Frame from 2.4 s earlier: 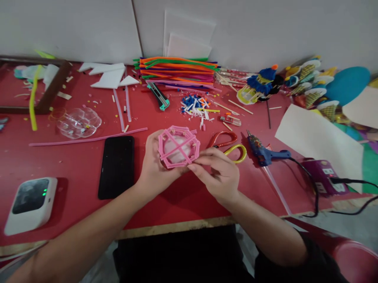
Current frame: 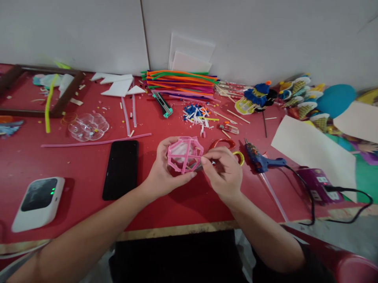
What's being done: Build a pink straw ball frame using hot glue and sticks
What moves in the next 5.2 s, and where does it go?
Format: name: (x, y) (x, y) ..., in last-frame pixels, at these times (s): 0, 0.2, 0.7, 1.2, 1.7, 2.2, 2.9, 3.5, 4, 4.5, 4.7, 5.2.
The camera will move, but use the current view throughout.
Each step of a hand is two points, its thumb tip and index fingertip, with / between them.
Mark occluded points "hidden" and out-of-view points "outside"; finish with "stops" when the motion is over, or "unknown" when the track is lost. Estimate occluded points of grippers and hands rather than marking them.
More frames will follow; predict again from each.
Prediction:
pink straw ball frame: (185, 155) (184, 155) (185, 155) (186, 155) (188, 150) (191, 146) (192, 144) (189, 148) (185, 145) (180, 150) (173, 166) (172, 159)
red and yellow handled scissors: (213, 161) (213, 161) (213, 161) (213, 161) (213, 161) (213, 161) (213, 161) (213, 161) (213, 161) (212, 158) (213, 169) (214, 173)
left hand: (196, 177)/(180, 144) (196, 177)/(180, 144) (197, 177)/(179, 144) (198, 180)/(180, 144) (194, 174)/(173, 143) (187, 162)/(178, 134) (186, 158)/(181, 150) (194, 172)/(186, 160) (188, 163)/(182, 148) (180, 162)/(171, 149) (172, 179)/(159, 162) (167, 188)/(157, 166)
right hand: (203, 158)/(202, 163) (203, 158)/(203, 162) (201, 157)/(200, 162) (201, 156)/(199, 161) (204, 153)/(202, 159) (203, 157)/(201, 162) (202, 156)/(203, 160) (202, 156)/(201, 160) (203, 154)/(199, 155) (232, 161)/(215, 150) (230, 167)/(215, 160) (190, 141)/(182, 139)

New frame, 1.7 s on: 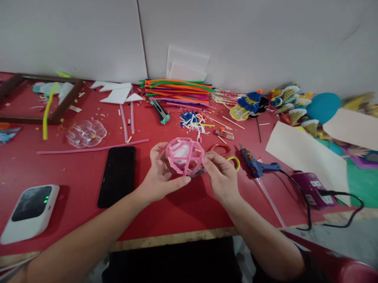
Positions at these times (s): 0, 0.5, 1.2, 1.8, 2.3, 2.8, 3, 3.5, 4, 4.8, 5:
pink straw ball frame: (185, 156) (187, 152) (189, 150) (186, 154) (182, 152) (177, 156) (170, 172) (169, 165) stops
red and yellow handled scissors: (209, 165) (209, 165) (209, 165) (209, 165) (209, 165) (208, 164) (210, 174) (210, 179) stops
short pink straw piece: hidden hidden hidden hidden hidden (189, 145) (189, 145) (182, 148) (180, 138) hidden hidden
short pink straw piece: hidden hidden hidden hidden hidden (187, 143) (187, 143) (180, 146) (181, 143) (183, 139) (183, 139)
left hand: (190, 180)/(170, 149) (183, 168)/(175, 141) (183, 165)/(178, 156) (191, 178)/(183, 166) (185, 169)/(179, 154) (176, 169)/(169, 155) (169, 185)/(156, 169) (165, 194)/(154, 172) (168, 146)/(166, 138) (173, 141)/(164, 142) (172, 143)/(163, 143)
right hand: (200, 159)/(199, 165) (199, 163)/(198, 168) (199, 162)/(199, 166) (198, 162)/(198, 166) (199, 160)/(196, 161) (229, 166)/(212, 155) (227, 172)/(213, 166) (188, 147)/(179, 145) (189, 139)/(183, 139) (186, 144)/(184, 146) (188, 146)/(189, 147)

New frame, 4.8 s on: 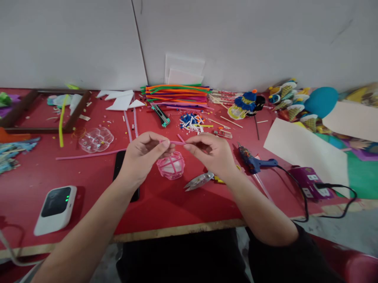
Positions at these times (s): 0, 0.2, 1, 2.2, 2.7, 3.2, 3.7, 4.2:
pink straw ball frame: (171, 165) (171, 165) (171, 165) (171, 165) (177, 153) (177, 158) (175, 164) (174, 166)
short pink straw piece: (177, 143) (180, 144) (174, 156) (174, 156) (177, 155) (176, 157) (175, 161) (185, 147)
left hand: (173, 144)/(165, 144) (172, 146)/(164, 145) (163, 154)/(161, 157) (164, 158)/(158, 153) (164, 157)/(155, 155) (164, 158)/(158, 157) (163, 160)/(161, 157) (173, 174)/(165, 150)
right hand: (185, 145)/(183, 147) (187, 147)/(188, 148) (186, 162)/(185, 165) (185, 159)/(187, 163) (189, 156)/(191, 158) (188, 158)/(190, 163) (185, 164)/(191, 169) (196, 154)/(197, 158)

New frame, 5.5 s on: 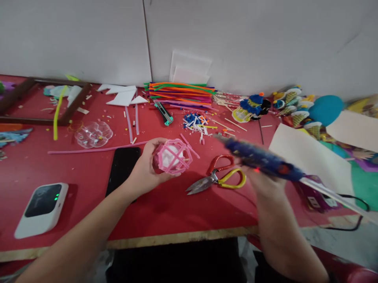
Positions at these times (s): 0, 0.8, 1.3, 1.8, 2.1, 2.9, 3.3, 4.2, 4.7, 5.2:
blue hot glue gun: hidden (221, 176) (222, 176) (223, 175) (223, 175) (223, 174) (229, 170) (229, 169) (228, 169) (232, 170)
left hand: (178, 174)/(167, 144) (179, 174)/(176, 144) (178, 175)/(175, 143) (178, 174)/(176, 143) (177, 174)/(176, 144) (179, 172)/(175, 142) (177, 171)/(169, 138) stops

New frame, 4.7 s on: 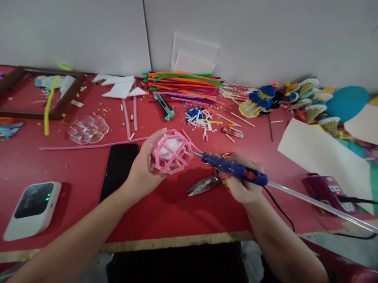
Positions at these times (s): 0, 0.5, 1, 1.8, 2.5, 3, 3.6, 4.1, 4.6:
pink straw ball frame: (172, 152) (174, 154) (179, 158) (179, 159) (180, 160) (178, 158) (173, 155) (174, 160) (180, 169)
blue hot glue gun: (234, 169) (239, 171) (216, 189) (217, 188) (221, 187) (227, 178) (267, 163) (272, 162) (272, 162)
short pink straw piece: (196, 148) (196, 148) (196, 148) (196, 148) (196, 148) (196, 148) (196, 148) (195, 150) (203, 135)
left hand: (177, 169)/(167, 134) (179, 170)/(167, 136) (179, 171)/(174, 141) (175, 171)/(176, 142) (175, 170)/(177, 143) (175, 167)/(173, 141) (175, 167)/(166, 140) (178, 175)/(171, 147) (180, 194)/(176, 149)
right hand: (225, 173)/(227, 177) (227, 172)/(224, 169) (211, 191)/(206, 183) (213, 190)/(211, 185) (214, 186)/(210, 181) (217, 175)/(216, 170) (284, 165)/(270, 157) (196, 159)/(197, 159) (206, 142)/(202, 143)

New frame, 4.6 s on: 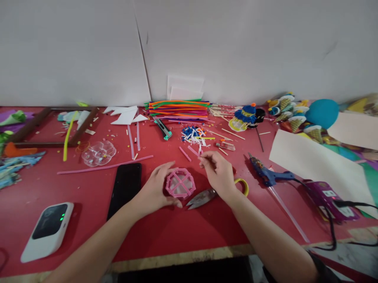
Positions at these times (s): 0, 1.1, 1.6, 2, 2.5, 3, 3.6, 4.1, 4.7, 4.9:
short pink straw piece: (195, 153) (181, 171) (178, 164) (175, 160) (174, 159) (174, 159) (179, 165) (184, 176) (184, 186) (182, 180)
left hand: (182, 209)/(176, 165) (169, 176)/(170, 176) (160, 168)/(162, 168) (157, 163)/(158, 162) (157, 163)/(158, 161) (158, 163)/(158, 161) (163, 168)/(164, 169) (171, 178)/(170, 180) (162, 181)/(162, 181) (160, 180)/(158, 182)
right hand: (201, 158)/(199, 159) (197, 173)/(189, 173) (211, 155)/(206, 155) (216, 157)/(219, 152) (210, 158)/(216, 156) (218, 150)/(222, 149) (197, 171)/(194, 167) (200, 178)/(199, 181) (196, 183)/(196, 186) (198, 177)/(196, 180)

